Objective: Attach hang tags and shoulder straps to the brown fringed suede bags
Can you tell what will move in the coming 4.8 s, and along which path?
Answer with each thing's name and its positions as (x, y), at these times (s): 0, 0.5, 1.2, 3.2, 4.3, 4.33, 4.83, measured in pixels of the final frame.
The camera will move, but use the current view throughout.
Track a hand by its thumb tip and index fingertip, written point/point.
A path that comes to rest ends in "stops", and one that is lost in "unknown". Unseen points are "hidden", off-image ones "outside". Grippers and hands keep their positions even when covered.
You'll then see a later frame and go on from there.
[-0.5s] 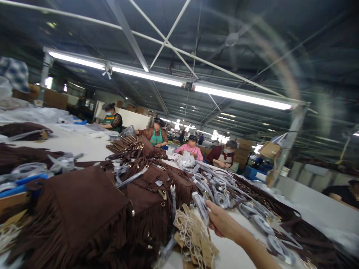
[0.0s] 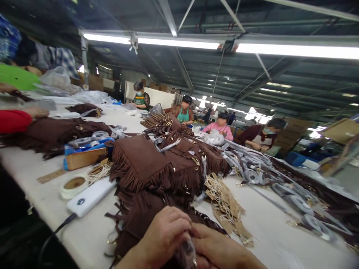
brown fringed suede bag: (147, 223) (147, 223) (165, 226) (161, 218) (175, 248) stops
coiled plastic-wrapped shoulder strap: (186, 253) (174, 225) (183, 229) (185, 227) (190, 234) (190, 234) hidden
left hand: (196, 239)/(200, 234) (172, 205)/(176, 209) (183, 210)/(184, 220) (184, 199)/(188, 197) (222, 197)/(221, 208) (223, 197)/(222, 209) outside/(175, 235)
right hand: (180, 244)/(185, 250) (191, 218)/(186, 216) (204, 207)/(200, 214) (211, 221)/(205, 221) (226, 189)/(225, 195) (226, 189)/(225, 196) unknown

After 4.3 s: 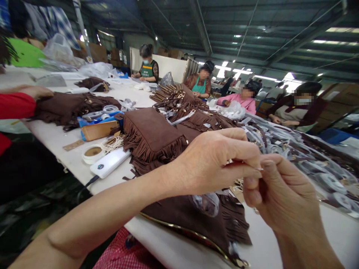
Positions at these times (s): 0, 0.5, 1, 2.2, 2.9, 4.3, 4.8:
brown fringed suede bag: (188, 214) (188, 214) (189, 203) (192, 197) (190, 196) (190, 194) (192, 193)
coiled plastic-wrapped shoulder strap: (206, 203) hidden hidden (164, 206) (164, 204) stops
left hand: (255, 169)/(252, 182) (177, 239)/(188, 201) (166, 188)/(163, 192) (157, 197)/(170, 194) (164, 187)/(166, 188) (155, 192)/(159, 194) (156, 189)/(160, 192)

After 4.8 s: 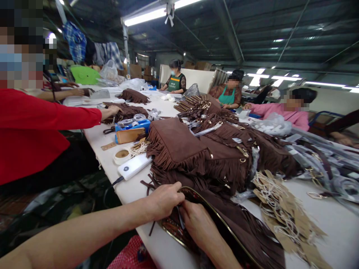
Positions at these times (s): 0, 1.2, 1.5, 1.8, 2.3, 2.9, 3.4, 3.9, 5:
brown fringed suede bag: (216, 218) (212, 214) (213, 214) (217, 215) (219, 215) (216, 215) (211, 213) (213, 213) (208, 214)
coiled plastic-wrapped shoulder strap: (181, 217) (179, 209) (184, 213) (194, 229) (188, 228) (187, 226) (185, 224) (184, 227) (182, 230)
left hand: (174, 201)/(178, 206) (173, 197)/(180, 202) (173, 199)/(178, 202) (177, 190)/(180, 196) (189, 195)/(192, 202) (189, 197)/(190, 204) (187, 196)/(184, 201) (189, 200)/(189, 207) (188, 201)/(189, 209)
right hand: (182, 206)/(176, 210) (183, 200)/(179, 203) (184, 199)/(180, 208) (193, 199)/(189, 206) (193, 199)/(195, 212) (193, 197)/(195, 200) (195, 200)/(195, 204) stops

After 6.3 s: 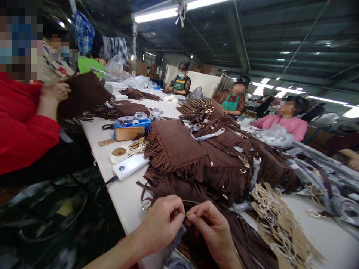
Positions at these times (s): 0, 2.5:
left hand: (180, 215)/(181, 223) (140, 231)/(154, 228)
right hand: (188, 214)/(195, 221) outside

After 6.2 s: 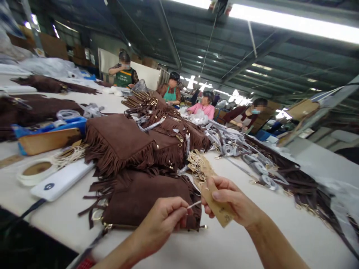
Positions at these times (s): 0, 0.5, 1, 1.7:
brown fringed suede bag: (149, 202) (149, 202) (140, 199) (145, 188)
left hand: (188, 209)/(192, 218) (147, 240)/(149, 242) (88, 225)/(95, 225) (114, 191)/(112, 195)

